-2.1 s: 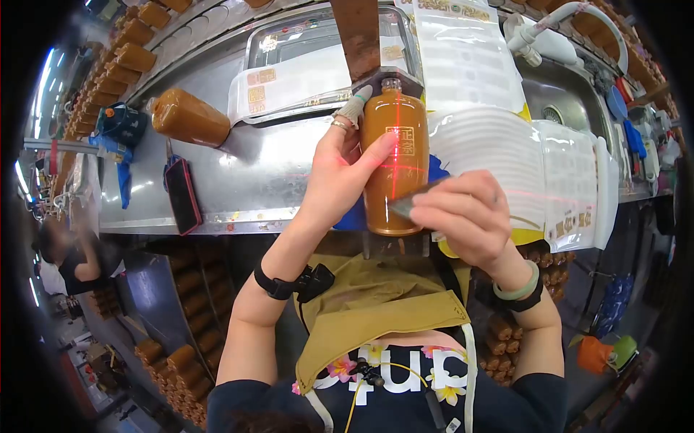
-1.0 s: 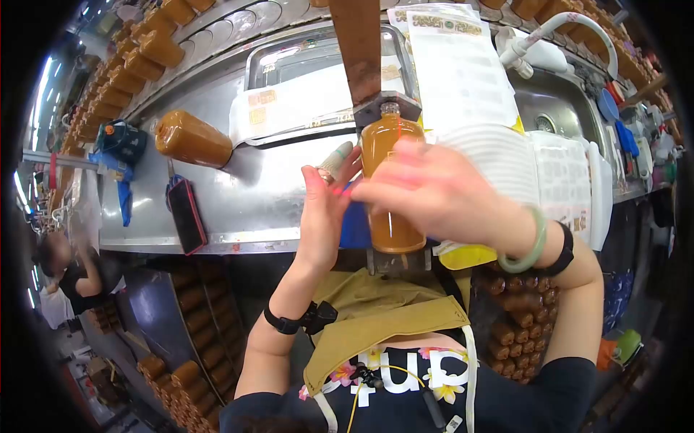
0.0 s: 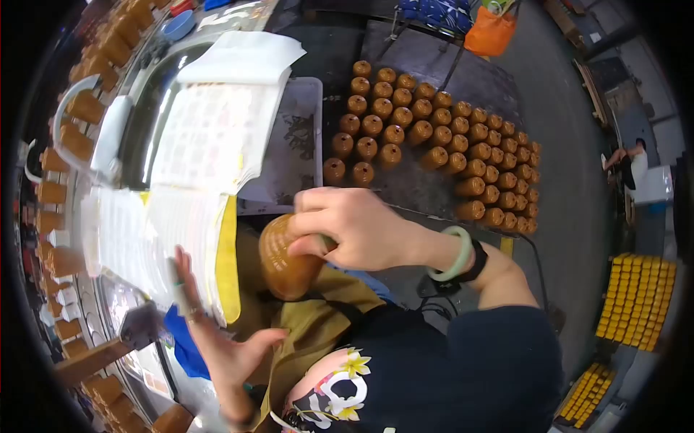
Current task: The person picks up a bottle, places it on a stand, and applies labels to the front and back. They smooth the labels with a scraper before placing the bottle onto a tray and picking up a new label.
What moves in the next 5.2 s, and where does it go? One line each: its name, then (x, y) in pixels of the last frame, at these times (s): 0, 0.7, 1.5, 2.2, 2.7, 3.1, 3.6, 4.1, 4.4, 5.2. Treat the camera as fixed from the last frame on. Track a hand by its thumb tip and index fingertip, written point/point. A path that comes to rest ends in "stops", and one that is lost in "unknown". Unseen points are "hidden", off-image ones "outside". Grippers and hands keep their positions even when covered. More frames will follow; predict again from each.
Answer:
amber ceramic bottle: (288, 257) (419, 154) (420, 152) (420, 152) (420, 152) hidden hidden hidden hidden hidden
amber ceramic bottle: (171, 420) hidden hidden hidden hidden (189, 403) (194, 344) (180, 333) (178, 336) (177, 326)
dark flat scraper: (323, 244) hidden hidden (292, 240) (222, 279) (185, 360) (189, 327) (195, 296) (200, 277) (170, 322)
left hand: (284, 326)/(171, 261) (182, 331)/(160, 319) (165, 288)/(151, 276) (128, 317)/(125, 301) (124, 323)/(126, 305) (166, 422)/(163, 406) (160, 367)/(158, 361) (149, 347)/(148, 349) (188, 367)/(156, 369) (206, 360)/(174, 369)
right hand: (296, 251)/(296, 237) (424, 154)/(423, 152) (409, 154)/(407, 150) (276, 246)/(269, 237) (214, 283)/(203, 277) (191, 375)/(169, 371) (215, 379)/(154, 351) (204, 358)/(153, 336) (205, 290)/(197, 276) (174, 332)/(174, 330)

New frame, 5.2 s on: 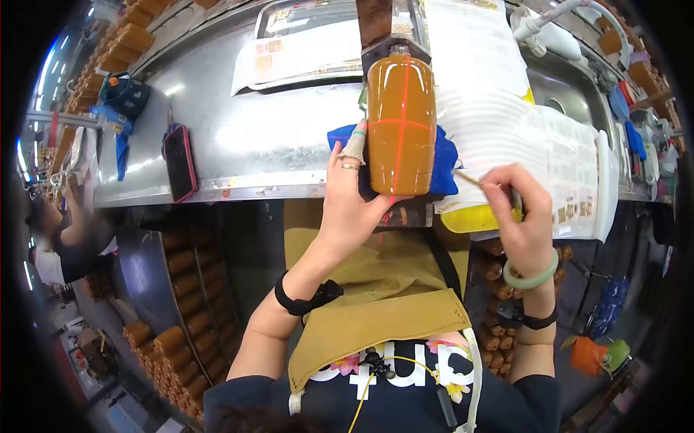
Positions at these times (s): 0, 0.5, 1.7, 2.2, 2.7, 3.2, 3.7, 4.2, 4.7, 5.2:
dark flat scraper: (514, 198) (457, 202) (460, 199) (467, 199) (468, 201) (454, 204) (459, 202) stops
thin gold decal strip: (468, 179) (410, 192) (406, 192) (413, 193) (415, 196) (404, 196) stops
left hand: (404, 193)/(366, 128) (387, 194)/(364, 139) (380, 195)/(351, 143) (388, 188)/(383, 192) (400, 198)/(404, 179) (358, 181)/(360, 142) (390, 187)/(363, 137) (391, 186)/(362, 136) (390, 186)/(363, 138) (391, 201)/(378, 173)
right hand: (489, 188)/(490, 188) (430, 198)/(434, 198) (428, 193)/(432, 193) (434, 195)/(437, 194) (438, 198)/(439, 195) (418, 199)/(421, 198) (426, 196)/(430, 196) stops

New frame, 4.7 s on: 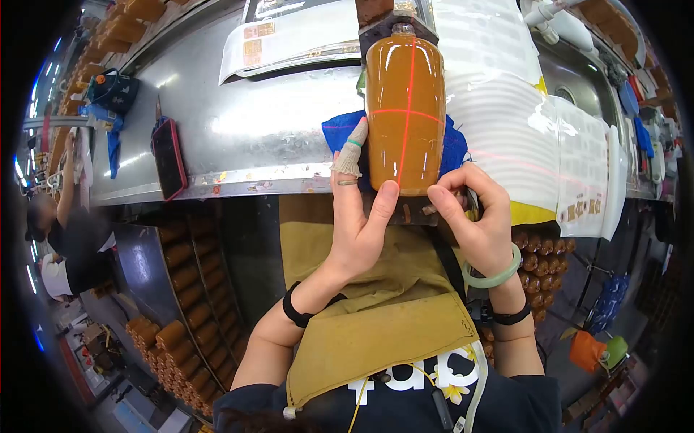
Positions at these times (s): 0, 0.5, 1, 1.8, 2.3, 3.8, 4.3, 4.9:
dark flat scraper: (470, 201) (474, 201) (486, 202) (484, 198) (489, 199) (483, 197) (481, 196) (476, 194)
thin gold decal strip: (413, 193) (412, 193) (421, 191) (427, 190) (425, 190) (413, 190) (417, 190) (397, 191)
left hand: (392, 185)/(362, 129) (393, 201)/(378, 173) (390, 181)/(389, 188) (396, 184)/(404, 176) (385, 185)/(403, 183) (385, 177)/(387, 173) (390, 176)/(391, 167) (391, 187)/(396, 181)
right hand: (432, 194)/(440, 195) (435, 195)/(443, 195) (450, 197)/(453, 198) (446, 193)/(450, 191) (451, 194)/(455, 193) (444, 193)/(448, 191) (442, 191)/(446, 190) (438, 190)/(445, 190)

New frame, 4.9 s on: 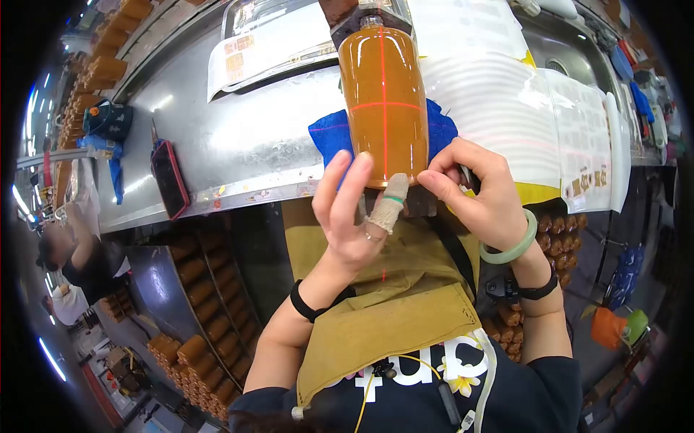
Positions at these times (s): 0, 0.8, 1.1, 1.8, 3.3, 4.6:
dark flat scraper: (467, 179) (458, 171) (462, 171) (431, 198) (460, 185) hidden
thin gold decal strip: (385, 185) (397, 183) (402, 184) (387, 182) (394, 182) hidden
left hand: (379, 182)/(382, 175) (374, 174)/(361, 167) (377, 180)/(377, 166) (374, 175)/(347, 133) (386, 182)/(348, 126) (391, 179)/(342, 116)
right hand: (426, 180)/(435, 178) (414, 176)/(427, 162) (423, 171)/(427, 163) (435, 183)/(435, 165) (463, 167)/(470, 154) outside

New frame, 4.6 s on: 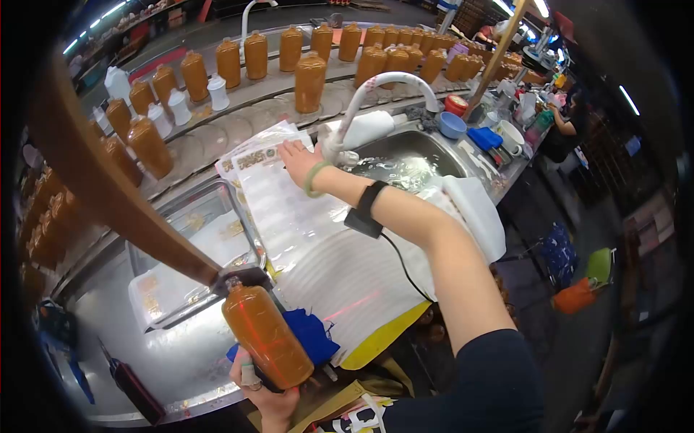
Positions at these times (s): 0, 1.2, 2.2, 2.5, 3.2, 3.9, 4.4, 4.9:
dark flat scraper: hidden hidden (323, 353) (330, 339) stops
clear label with green logo: (266, 155) (330, 194) (254, 406) (265, 389) (268, 381) stops
left hand: (295, 370)/(243, 352) (290, 373)/(244, 353) (257, 381)/(253, 365) (263, 374)/(253, 357) (259, 368)/(249, 354) stops
right hand: (297, 170)/(282, 146) (354, 189)/(362, 186) (298, 369)/(303, 363) (308, 349)/(311, 346) (304, 345)/(305, 345) stops

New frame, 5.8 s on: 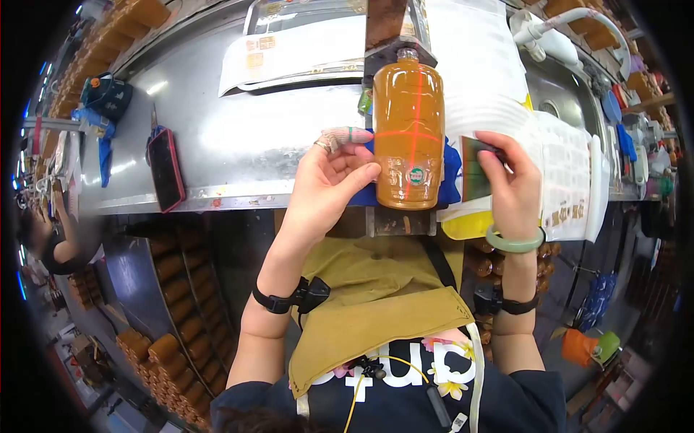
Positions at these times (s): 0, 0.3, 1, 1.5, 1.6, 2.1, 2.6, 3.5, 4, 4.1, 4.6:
dark flat scraper: (477, 167) (461, 191) (467, 166) (463, 172) (464, 172) (473, 163) (466, 175) (462, 189) (455, 192) (452, 191) (445, 191)
left hand: (376, 167)/(367, 141) (370, 191)/(337, 135) (401, 198)/(375, 140) (399, 196)/(388, 157) (400, 196)/(388, 158) (411, 195)/(418, 157) (401, 195)/(381, 133) (403, 207)/(368, 125) (405, 162)/(375, 102) (406, 160)/(377, 100) (387, 158)/(376, 108)
right hand: (479, 157)/(474, 139) (419, 205)/(448, 135) (429, 169)/(444, 124) (422, 174)/(441, 131) (423, 174)/(440, 130) (479, 155)/(474, 128) (474, 164)/(475, 146) (464, 177)/(463, 162) (464, 179)/(460, 162) (460, 178)/(456, 160) (449, 176)/(449, 159)

